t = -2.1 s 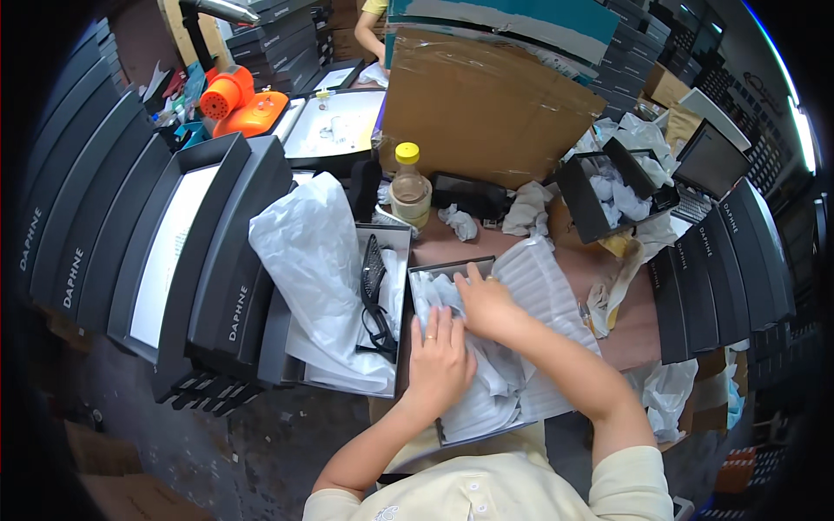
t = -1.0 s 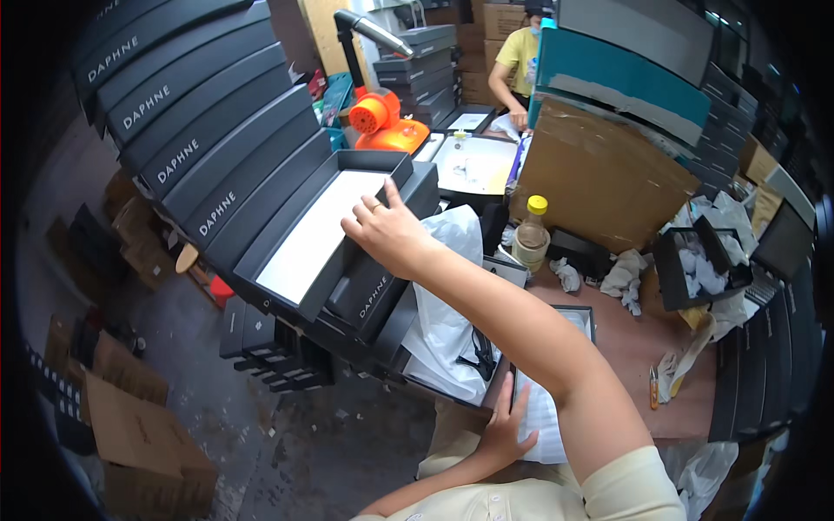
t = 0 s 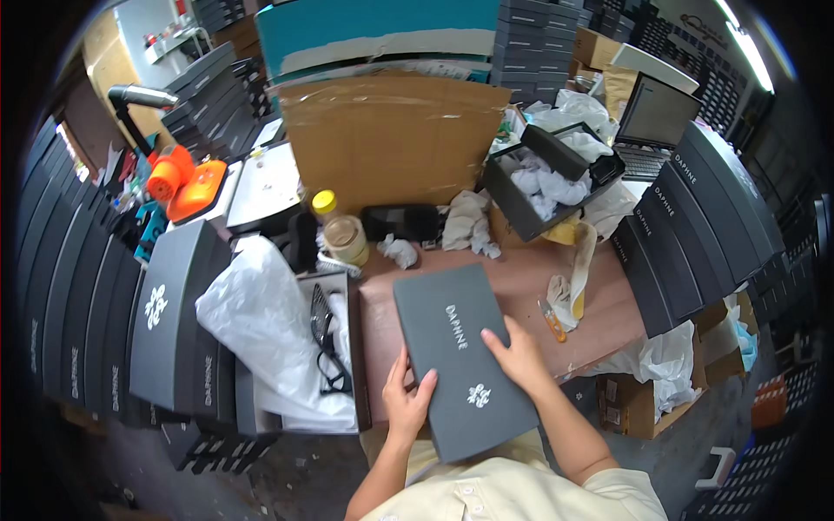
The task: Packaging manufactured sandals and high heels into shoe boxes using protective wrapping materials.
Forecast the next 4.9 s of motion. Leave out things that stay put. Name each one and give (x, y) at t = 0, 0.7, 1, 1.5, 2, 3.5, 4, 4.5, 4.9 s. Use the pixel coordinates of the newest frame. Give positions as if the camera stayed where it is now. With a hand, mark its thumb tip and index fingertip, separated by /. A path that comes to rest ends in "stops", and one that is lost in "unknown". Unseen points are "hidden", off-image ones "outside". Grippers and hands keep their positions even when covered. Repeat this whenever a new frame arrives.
dark grey shoe box base: (463, 367) (490, 364) (753, 235) (755, 197) (773, 218) hidden hidden hidden hidden
grey DAPHNE shoe box lid: (463, 358) (475, 350) (743, 218) (769, 168) (753, 165) stops
dark grey shoe box base: (202, 339) (202, 339) (202, 339) (202, 339) (202, 339) (188, 345) (165, 382) (428, 352) (429, 359)
grey shoe box lid with floral logo: (176, 319) (176, 319) (176, 319) (176, 319) (176, 319) (166, 325) (138, 354) (451, 338) (438, 351)
left hand: (427, 373)/(407, 350) (442, 384)/(431, 350) (740, 203)/(690, 139) (749, 214)/(737, 166) (542, 341)/(575, 295) (218, 395)/(206, 409) (189, 440)/(174, 445) (442, 460)/(435, 456) (427, 430)/(388, 390)
right hand: (484, 333)/(497, 321) (538, 420)/(550, 375) (785, 298)/(781, 270) (808, 220)/(800, 214) (586, 458)/(577, 448) (391, 393)/(383, 373) (368, 397)/(350, 356) (517, 313)/(483, 309) (490, 330)/(474, 331)

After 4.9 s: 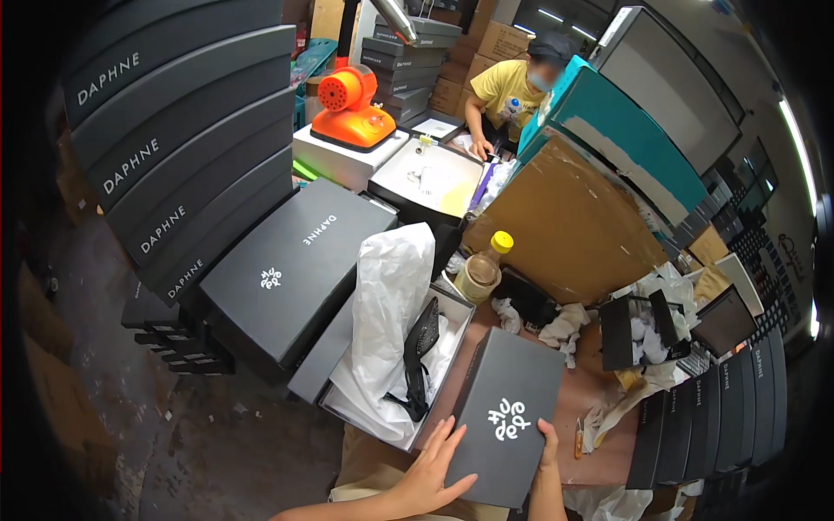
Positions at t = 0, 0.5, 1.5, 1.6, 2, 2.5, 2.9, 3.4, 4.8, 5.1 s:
grey shoe box lid with floral logo: (506, 417) (504, 422) (273, 248) (283, 258) (283, 269) stops
white foam wrapping sheet: hidden hidden (501, 420) (501, 420) (519, 424) (578, 423) stops
white fabric shoe bag: hidden hidden hidden hidden (528, 375) (513, 400) (520, 407) (454, 419) (492, 422) (481, 416)
champagne high heel shoe: hidden hidden hidden hidden hidden hidden (521, 403) (454, 423) (478, 422) (472, 421)
left hand: (474, 477)/(463, 429) (462, 450)/(452, 435) (277, 335)/(280, 271) (293, 334)/(298, 275) (498, 451)/(497, 409) (503, 493)/(509, 472) (481, 452)/(468, 436) (469, 450)/(424, 384) (419, 396)/(426, 370) (413, 387)/(414, 364)
right hand: (540, 421)/(521, 415) (547, 451)/(535, 452) (528, 427)/(545, 398) (512, 432)/(535, 391) (554, 431)/(562, 421) (512, 405)/(523, 371) (538, 390)/(551, 356) (528, 421)/(549, 383) (532, 483)/(528, 464) (519, 479)/(516, 462)

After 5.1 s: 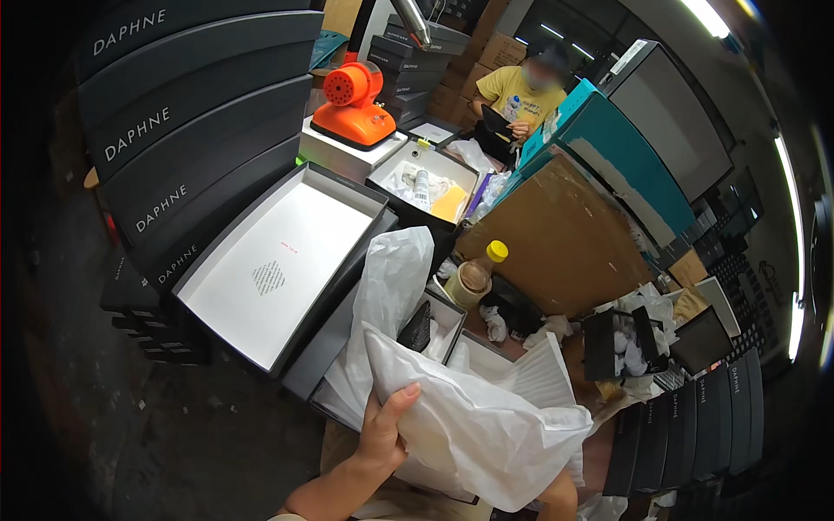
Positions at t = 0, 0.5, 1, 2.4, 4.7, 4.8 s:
white foam wrapping sheet: (543, 378) (543, 378) (543, 378) (524, 411) (561, 370) (561, 370)
white fabric shoe bag: (476, 419) (509, 421) (393, 332) (406, 324) stops
champagne high heel shoe: (467, 423) (514, 445) (631, 439) hidden hidden hidden
left hand: (414, 388)/(411, 365) (424, 413)/(436, 414) (296, 382)/(305, 337) (447, 472)/(448, 455) (482, 375)/(486, 358) (480, 373)/(482, 356)
right hand: (510, 482)/(505, 465) (549, 470)/(547, 452) (631, 495)/(636, 480) (486, 487)/(506, 454) (554, 448)/(563, 437) (557, 448)/(565, 440)

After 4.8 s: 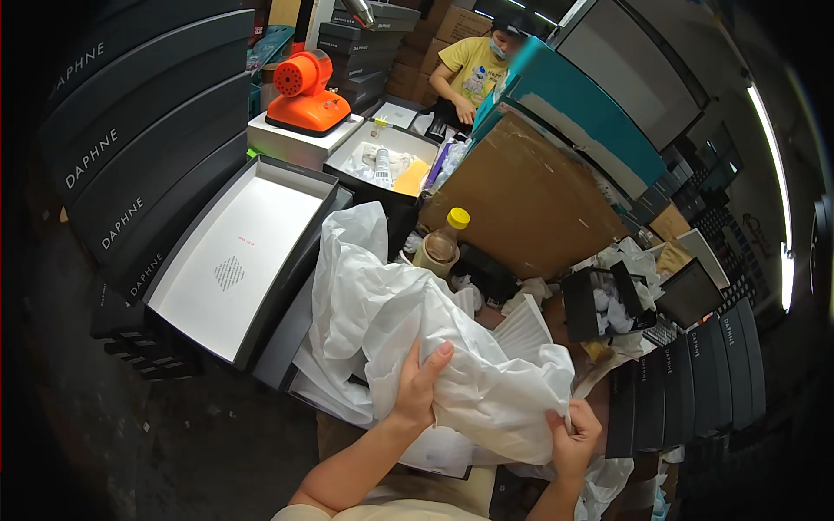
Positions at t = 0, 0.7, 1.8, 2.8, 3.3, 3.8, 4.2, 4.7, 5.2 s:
white fabric shoe bag: (480, 371) (472, 389) (446, 353) hidden hidden hidden hidden hidden hidden
champagne high heel shoe: (463, 375) (466, 389) (642, 422) (525, 406) (518, 403) (502, 397) (496, 409) (487, 447) (469, 468)
white tissue paper wrap: hidden hidden (645, 374) (540, 348) (525, 360) (503, 342) stops
left hand: (446, 346)/(450, 328) (437, 354)/(444, 342) (446, 432)/(433, 422) (516, 437)/(507, 389) (520, 449)/(482, 399) (498, 420)/(470, 379) (476, 426)/(484, 397) (474, 436)/(498, 447) (499, 437)/(506, 433)
right hand: (543, 416)/(551, 407) (506, 459)/(512, 417) (656, 475)/(660, 454) (546, 445)/(566, 424) (529, 390)/(536, 387) (520, 413)/(539, 374) (531, 377)/(551, 342) (559, 419)/(569, 369) (546, 442)/(555, 404)

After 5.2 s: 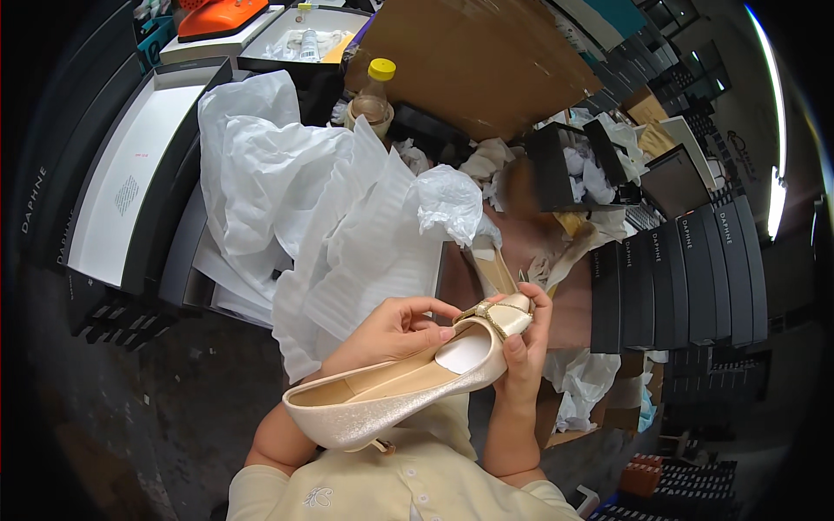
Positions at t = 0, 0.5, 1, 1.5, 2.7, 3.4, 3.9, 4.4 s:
champagne high heel shoe: (417, 375) (408, 390) (375, 359) (345, 374) (356, 387) (358, 384) (357, 385) (408, 387)
left hand: (451, 331)/(462, 325) (448, 339)/(459, 335) (430, 323)/(436, 321) (407, 324)/(410, 333) (415, 342)/(411, 350) (415, 339)/(411, 347) (414, 338)/(410, 345) (412, 324)/(432, 334)
right hand: (509, 339)/(523, 285) (506, 351)/(519, 296) (486, 325)/(504, 283) (442, 351)/(488, 289) (464, 377)/(493, 311) (467, 371)/(492, 308) (467, 368)/(490, 305) (473, 380)/(511, 280)

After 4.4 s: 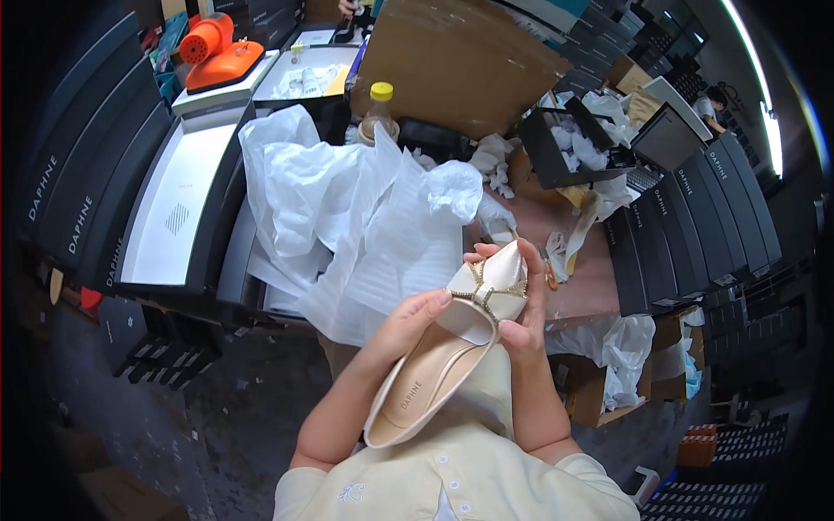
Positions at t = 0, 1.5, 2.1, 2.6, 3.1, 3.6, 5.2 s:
champagne high heel shoe: (498, 224) (498, 224) (498, 224) (498, 224) (511, 250) (514, 262) hidden
champagne high heel shoe: (450, 345) (466, 322) (422, 321) (421, 302) (427, 282) (433, 269) (422, 262)
white tissue paper wrap: (452, 190) (452, 190) (452, 190) (452, 190) (452, 190) (452, 190) (513, 187)
left hand: (445, 290)/(465, 300) (451, 309)/(436, 259) (415, 297)/(441, 303) (378, 275)/(432, 275) (396, 274)/(430, 259) (427, 283)/(451, 270) (427, 300)/(386, 255)
right hand: (504, 324)/(520, 234) (462, 290)/(487, 211) (490, 261)/(494, 248) (505, 233)/(504, 215) (519, 287)/(533, 263) (569, 303)/(538, 295) (495, 198)/(499, 184)

